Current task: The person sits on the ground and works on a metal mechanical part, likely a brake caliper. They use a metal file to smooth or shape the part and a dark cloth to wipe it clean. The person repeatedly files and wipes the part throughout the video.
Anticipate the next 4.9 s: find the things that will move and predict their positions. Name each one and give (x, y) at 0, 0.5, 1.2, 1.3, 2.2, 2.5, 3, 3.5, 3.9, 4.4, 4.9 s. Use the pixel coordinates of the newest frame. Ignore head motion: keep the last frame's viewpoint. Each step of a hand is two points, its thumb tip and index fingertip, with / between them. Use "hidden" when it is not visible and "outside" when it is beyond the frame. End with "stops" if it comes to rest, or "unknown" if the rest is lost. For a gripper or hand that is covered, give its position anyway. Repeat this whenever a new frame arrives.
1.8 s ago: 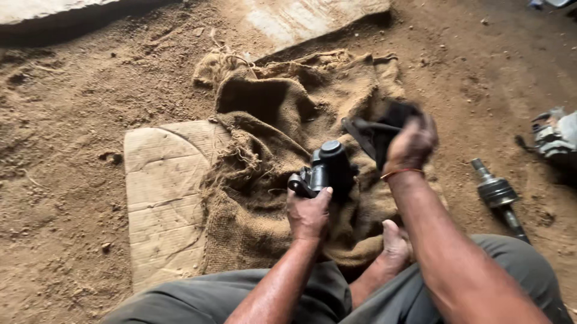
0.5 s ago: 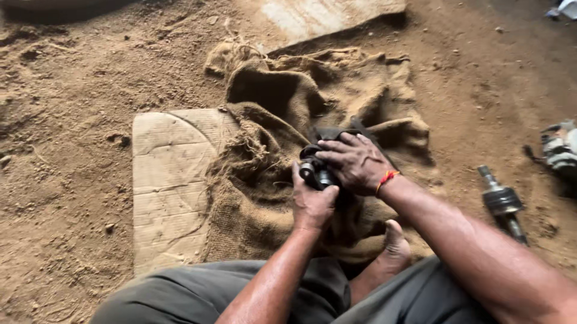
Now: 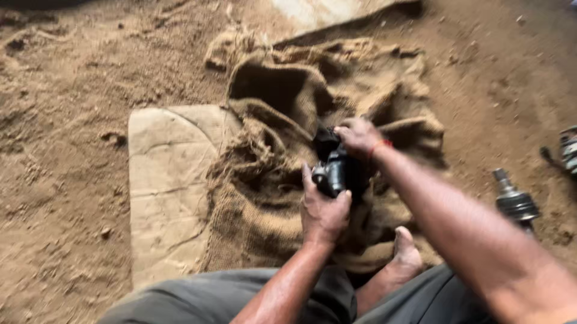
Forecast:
metal mechanical part (caliper-like housing): (335, 174) (387, 172) (355, 164) (333, 166) (341, 180) (330, 177) (325, 177) (330, 181) (329, 176) (310, 168) (317, 174)
dark wiping cloth: (328, 140) (410, 139) (394, 119) (347, 138) (369, 142) (340, 145) (329, 148) (288, 160) (298, 163) (317, 147) (382, 155)
left hand: (348, 191)/(299, 162) (375, 212)/(366, 161) (322, 177)/(329, 156) (316, 176)/(320, 154) (304, 177)/(304, 162) (298, 174)/(295, 156) (298, 171)/(287, 147) (305, 158)/(291, 140) (309, 160)/(283, 130) (303, 161)/(264, 133) (282, 153)/(286, 154)
right hand: (336, 130)/(338, 129) (426, 133)/(407, 122) (401, 135)/(396, 116) (349, 163)/(348, 140) (375, 143)/(371, 138) (382, 130)/(373, 126) (343, 154)/(344, 150) (333, 171)/(332, 145) (321, 178)/(311, 163) (339, 172)/(329, 149) (396, 157)/(385, 136)

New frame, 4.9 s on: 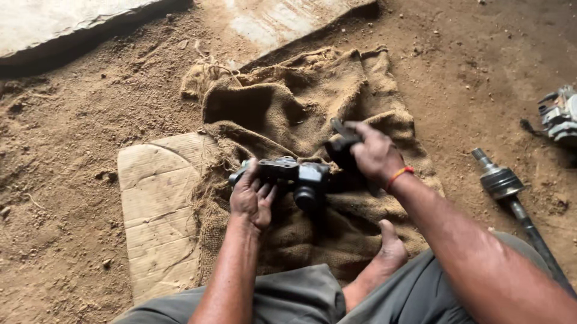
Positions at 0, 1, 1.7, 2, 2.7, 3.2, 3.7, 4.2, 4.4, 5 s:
metal mechanical part (caliper-like housing): (290, 177) (284, 197) (332, 194) (315, 188) (309, 184) (316, 180) (306, 177) (311, 183) (309, 180) (315, 178)
dark wiping cloth: (343, 151) (263, 166) (298, 167) (289, 163) (252, 143) (292, 154) (239, 151) (262, 165) (260, 160) (317, 168)
left hand: (252, 164)/(260, 163) (266, 177)/(269, 180) (310, 188)/(285, 173) (298, 178)/(279, 166) (252, 155)/(243, 151) (302, 162)/(285, 156) (232, 145)/(237, 158) (268, 175)/(258, 171) (267, 167)/(255, 163) (316, 177)/(310, 171)
right hand: (354, 151)/(344, 132) (286, 175)/(271, 172) (327, 185)/(332, 177) (313, 198)/(317, 169) (316, 207)/(316, 177) (315, 202)/(314, 175) (313, 201)/(310, 168) (309, 204)/(306, 171) (308, 202)/(307, 168) (379, 116)/(378, 96)

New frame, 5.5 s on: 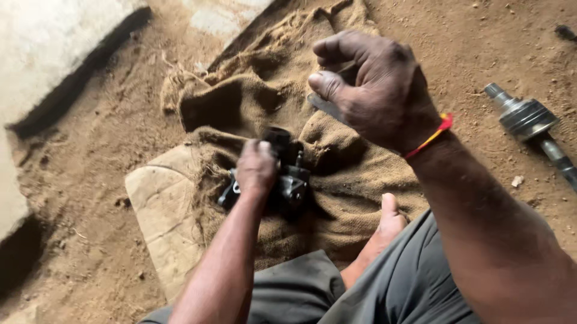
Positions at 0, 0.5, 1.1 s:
dark wiping cloth: (278, 144) (289, 159) (299, 165)
left hand: (264, 140)/(261, 143) (303, 190)/(285, 175) (304, 189)/(303, 179)
right hand: (314, 79)/(317, 55) (309, 77)/(311, 56) (289, 87)/(291, 79)

